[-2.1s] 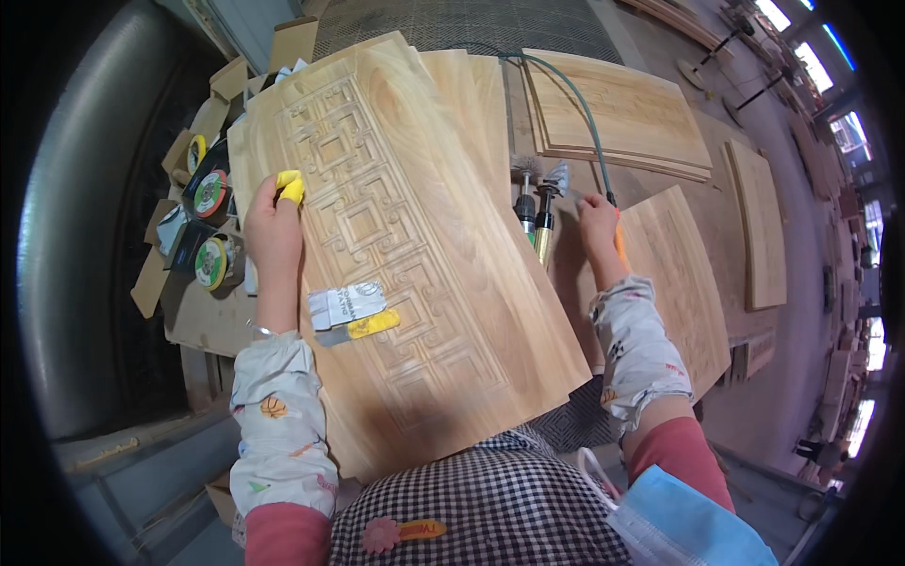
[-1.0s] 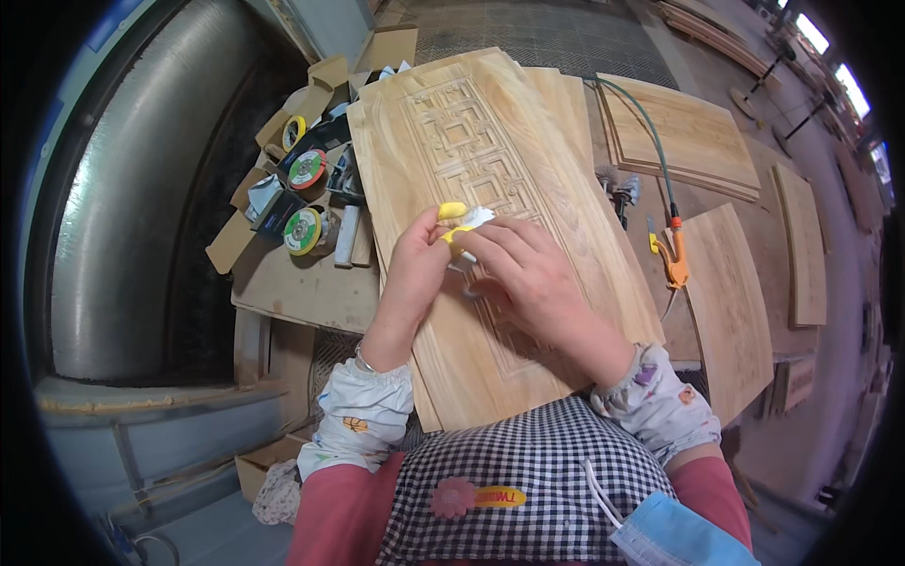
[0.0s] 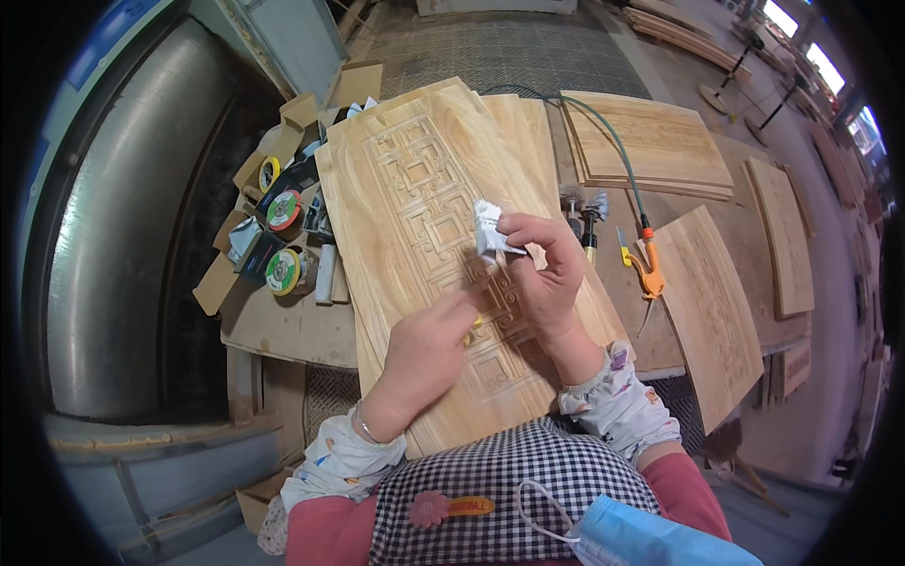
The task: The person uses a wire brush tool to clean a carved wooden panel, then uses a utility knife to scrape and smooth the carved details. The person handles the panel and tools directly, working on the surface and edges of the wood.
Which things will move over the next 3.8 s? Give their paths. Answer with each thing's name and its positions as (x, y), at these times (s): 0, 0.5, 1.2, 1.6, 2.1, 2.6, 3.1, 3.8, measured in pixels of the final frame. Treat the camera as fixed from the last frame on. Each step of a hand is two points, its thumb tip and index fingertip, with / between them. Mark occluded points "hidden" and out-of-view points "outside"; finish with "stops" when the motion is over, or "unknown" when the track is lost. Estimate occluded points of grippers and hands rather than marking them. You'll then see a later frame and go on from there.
folded grey-white sandpaper: (491, 232) (479, 251) (460, 274) (458, 264) (444, 269) (438, 271) (463, 266) (460, 284)
yellow-handled scraper knife: (474, 325) (433, 306) (407, 265) (402, 268) (381, 279) (394, 284) (386, 277) (445, 270)
left hand: (461, 331)/(471, 321) (440, 321)/(421, 283) (423, 274)/(407, 238) (426, 288)/(407, 243) (413, 301)/(386, 244) (425, 295)/(407, 256) (407, 295)/(398, 265) (431, 296)/(434, 285)
right hand: (510, 250)/(511, 235) (495, 248)/(503, 227) (464, 272)/(463, 233) (468, 277)/(472, 225) (468, 287)/(467, 221) (454, 287)/(443, 260) (470, 258)/(468, 251) (465, 259)/(456, 245)

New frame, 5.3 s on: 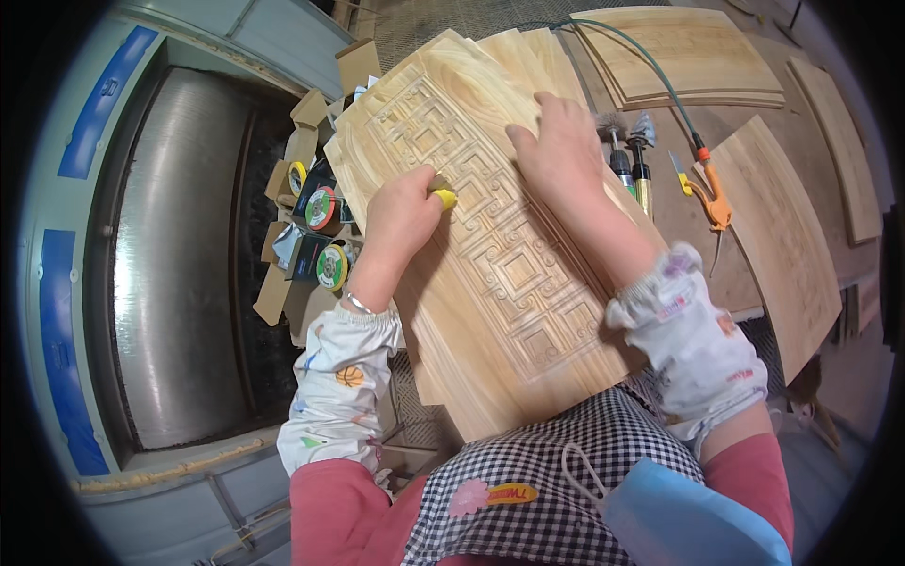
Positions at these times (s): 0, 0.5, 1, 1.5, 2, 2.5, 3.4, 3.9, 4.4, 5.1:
yellow-handled scraper knife: (440, 187) (457, 191) (462, 191) (462, 191) (438, 185) (454, 183) (461, 192) (459, 188) (453, 195) (441, 181)
left hand: (433, 196)/(424, 192) (446, 200)/(443, 193) (450, 197)/(447, 192) (449, 198)/(445, 193) (431, 190)/(425, 189) (445, 190)/(440, 187) (445, 194)/(443, 193) (438, 186)/(447, 183) (435, 198)/(441, 192) (433, 184)/(429, 183)

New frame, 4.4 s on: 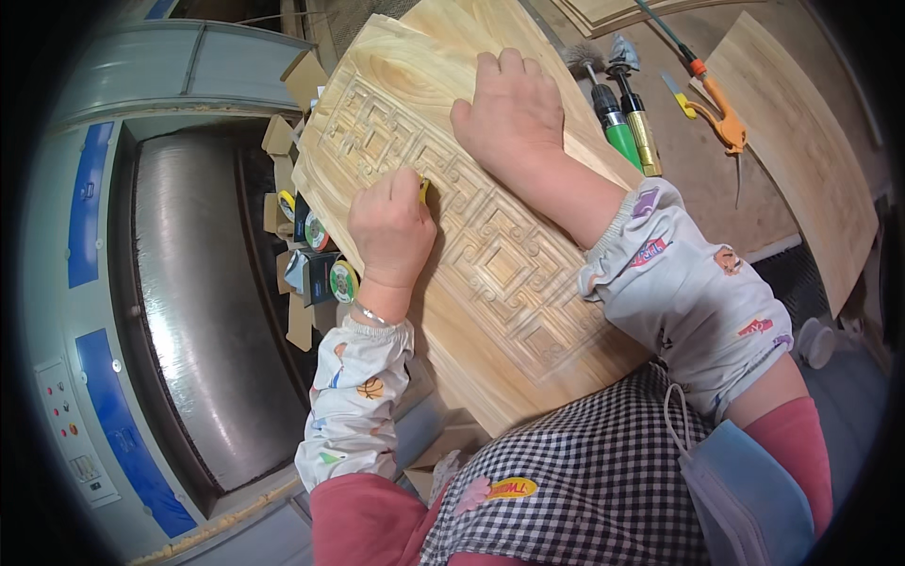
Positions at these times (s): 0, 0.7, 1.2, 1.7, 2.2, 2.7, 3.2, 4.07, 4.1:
folded grey-white sandpaper: hidden hidden (430, 139) (443, 148) (426, 169) (430, 159) (428, 177) (413, 311) (418, 310)
yellow-handled scraper knife: (423, 188) (405, 178) (410, 154) (378, 198) (384, 199) (381, 202) (387, 198) (453, 343) (452, 340)
left hand: (405, 196)/(409, 190) (398, 184)/(393, 185) (421, 187)/(407, 162) (381, 208)/(375, 197) (388, 213)/(381, 202) (386, 214)/(379, 202) (391, 214)/(383, 201) (426, 309)/(413, 285) (431, 310)/(418, 290)
right hand: (476, 98)/(490, 74) (474, 95)/(486, 70) (404, 166)/(405, 151) (448, 162)/(446, 152) (436, 174)/(434, 167) (442, 164)/(432, 163) (437, 174)/(433, 172) (430, 297)/(422, 276) (433, 294)/(428, 280)

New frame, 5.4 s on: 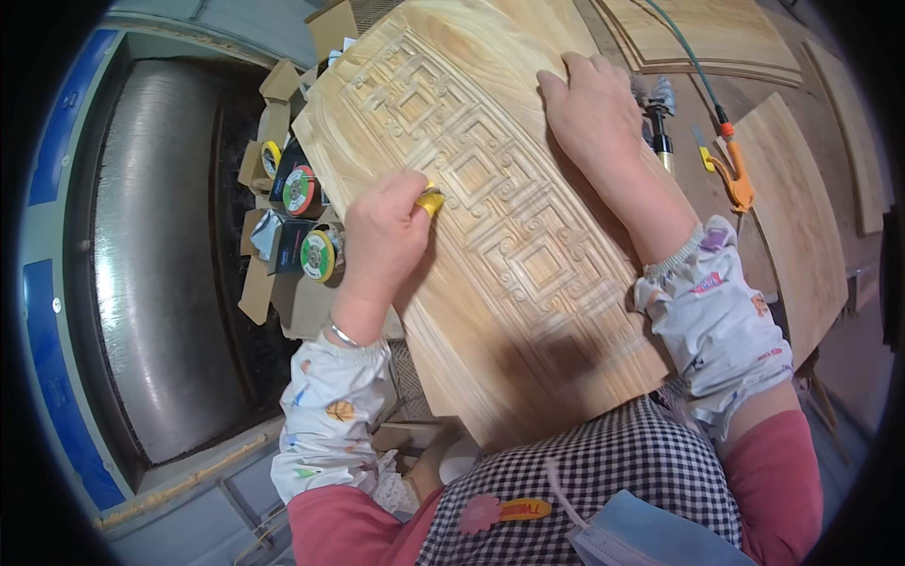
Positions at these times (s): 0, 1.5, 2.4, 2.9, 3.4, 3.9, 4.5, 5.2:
yellow-handled scraper knife: (428, 194) (477, 236) (541, 262) (558, 251) (559, 255) (551, 252) (548, 233) (459, 187)
left hand: (415, 201)/(420, 191) (480, 245)/(475, 239) (509, 268)/(514, 271) (553, 263)/(543, 264) (551, 269)/(545, 265) (545, 262)/(535, 263) (542, 239)/(537, 233) (543, 246)/(533, 243)
right hand: (542, 75)/(567, 72) (535, 67)/(561, 71) (526, 71)/(556, 72) (517, 73)/(548, 72) (520, 72)/(549, 73) (516, 76)/(546, 73) (520, 73)/(548, 70) (546, 79)/(575, 63)

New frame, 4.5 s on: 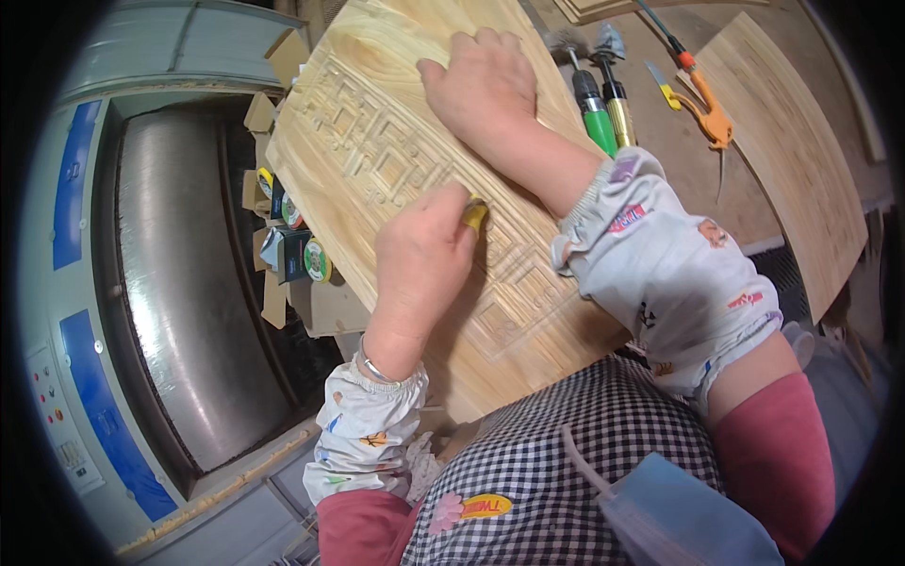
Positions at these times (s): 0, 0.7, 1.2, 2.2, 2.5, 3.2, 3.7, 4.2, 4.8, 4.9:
carved wooden panel: (396, 174) (403, 172) (408, 174) (409, 175) (409, 175) (409, 175) (415, 175) (486, 215) (489, 239) (486, 242)
yellow-handled scraper knife: (472, 211) (395, 185) (353, 172) (365, 115) (380, 127) (376, 146) (443, 302) (468, 332) (356, 244) (356, 222)
left hand: (468, 217)/(460, 213) (466, 224)/(456, 223) (350, 176)/(347, 176) (362, 118)/(360, 118) (380, 131)/(374, 129) (379, 153)/(370, 153) (461, 308)/(448, 301) (471, 336)/(472, 315) (354, 249)/(351, 244) (356, 229)/(353, 230)
right hand: (428, 68)/(462, 55) (454, 65)/(487, 40) (462, 68)/(494, 39) (458, 79)/(488, 42) (458, 79)/(486, 43) (462, 79)/(489, 42) (443, 67)/(462, 44) (470, 80)/(476, 62) (480, 95)/(485, 76) (478, 97)/(484, 79)

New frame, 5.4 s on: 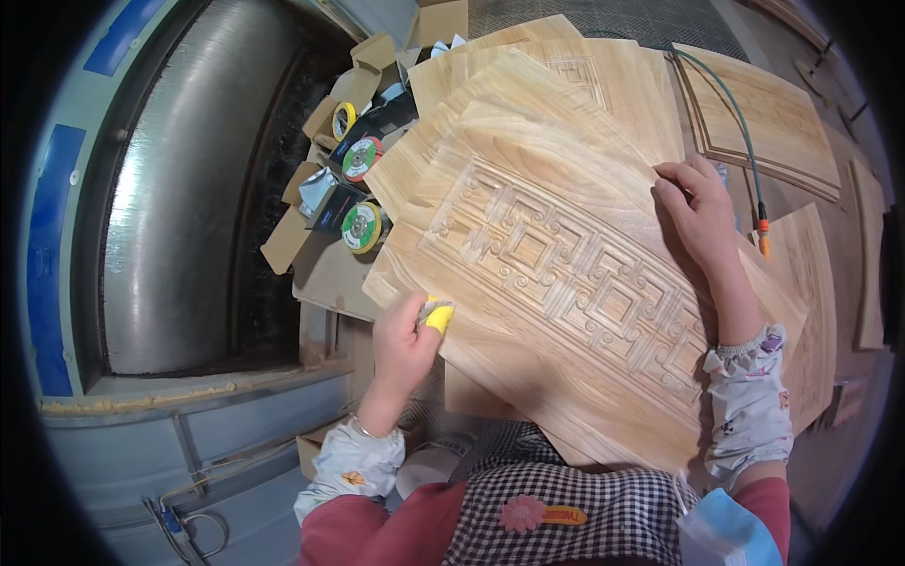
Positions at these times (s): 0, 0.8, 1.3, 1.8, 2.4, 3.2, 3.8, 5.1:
carved wooden panel: (611, 303) (571, 284) (582, 283) (575, 270) (602, 277) (599, 280) (635, 333) (649, 335)
folded grey-white sandpaper: hidden (404, 266) (411, 261) (405, 252) (426, 260) (369, 280) (353, 319) (371, 275)
yellow-handled scraper knife: (434, 307) (412, 268) (414, 265) (409, 254) (429, 263) (380, 308) (375, 342) (390, 308)
orange air blow gun: (764, 243) (757, 268) (779, 272) (867, 277) (709, 137) (791, 274) stops
left hand: (440, 307)/(431, 305) (410, 270)/(413, 264) (411, 267)/(415, 257) (400, 262)/(406, 242) (426, 265)/(427, 259) (365, 262)/(360, 248) (329, 291)/(332, 265) (353, 241)/(361, 222)
right hand: (664, 182)/(664, 172) (774, 241)/(770, 249) (783, 240)/(785, 241) (866, 215)/(856, 176) (730, 58)/(747, 59) (801, 312)/(779, 304) (823, 384)/(814, 356) (800, 418)/(796, 394)

